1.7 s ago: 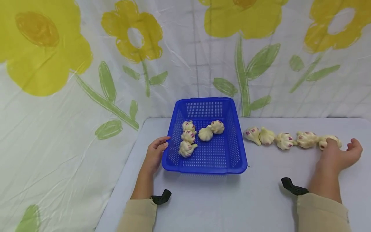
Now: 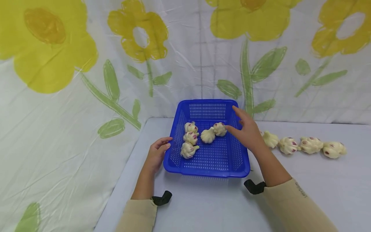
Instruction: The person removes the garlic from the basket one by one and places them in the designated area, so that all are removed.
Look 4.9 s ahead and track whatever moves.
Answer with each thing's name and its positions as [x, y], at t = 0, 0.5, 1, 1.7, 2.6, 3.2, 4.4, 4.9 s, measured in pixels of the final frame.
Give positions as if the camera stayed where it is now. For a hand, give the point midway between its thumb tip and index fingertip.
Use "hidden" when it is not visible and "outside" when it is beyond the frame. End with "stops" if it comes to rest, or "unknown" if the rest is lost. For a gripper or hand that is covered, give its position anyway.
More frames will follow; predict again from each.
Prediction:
white garlic bulb: [219, 130] [219, 130] [218, 129] [218, 129] [218, 140] stops
right hand: [227, 116] [214, 125] [213, 135] [214, 137] [216, 140] [219, 144] stops

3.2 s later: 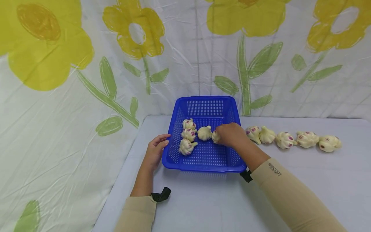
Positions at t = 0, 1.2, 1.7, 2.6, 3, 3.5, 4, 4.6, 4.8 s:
white garlic bulb: [216, 137] [216, 138] [215, 137] [212, 131] [213, 129] [213, 126] [217, 121] [223, 125] [224, 125]
right hand: [217, 140] [218, 141] [216, 141] [210, 132] [211, 129] [211, 126] [214, 121] [219, 125] [221, 125]

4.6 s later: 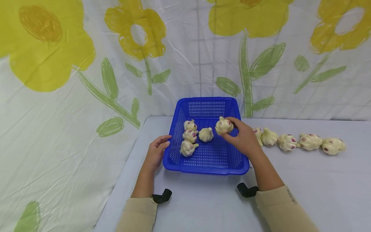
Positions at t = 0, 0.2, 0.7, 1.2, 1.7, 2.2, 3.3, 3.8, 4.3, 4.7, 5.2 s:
white garlic bulb: [224, 127] [226, 127] [228, 128] [234, 126] [250, 125] [262, 127] [255, 141] [253, 147] stops
right hand: [221, 126] [222, 126] [226, 128] [232, 126] [247, 124] [259, 126] [253, 140] [248, 147] stops

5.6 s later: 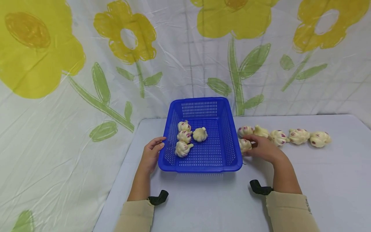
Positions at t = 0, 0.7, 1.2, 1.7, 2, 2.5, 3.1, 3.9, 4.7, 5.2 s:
white garlic bulb: [199, 135] [199, 135] [199, 135] [199, 135] [199, 135] [199, 135] [199, 135] [199, 135] [199, 136] [203, 143]
right hand: [241, 146] [244, 142] [244, 140] [243, 135] [239, 130] [221, 134] [214, 142] [197, 138] [197, 142] [199, 143]

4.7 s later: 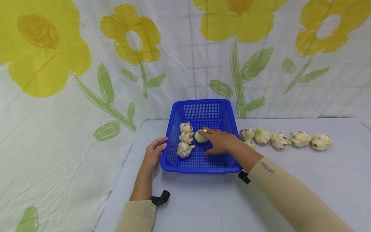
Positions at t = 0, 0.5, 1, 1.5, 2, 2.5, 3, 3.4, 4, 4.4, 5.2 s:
white garlic bulb: [201, 137] [205, 144] [209, 147] [208, 146] [205, 146] stops
right hand: [199, 143] [201, 144] [206, 152] [206, 148] [202, 149] [200, 149] [201, 147] stops

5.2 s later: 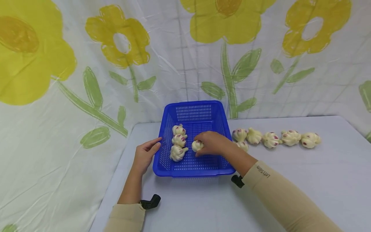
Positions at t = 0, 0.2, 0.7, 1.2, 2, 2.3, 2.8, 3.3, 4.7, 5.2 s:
white garlic bulb: [198, 146] [197, 146] [197, 145] [197, 144] [201, 136] [211, 132] [247, 129] [261, 132] [258, 151] [258, 152]

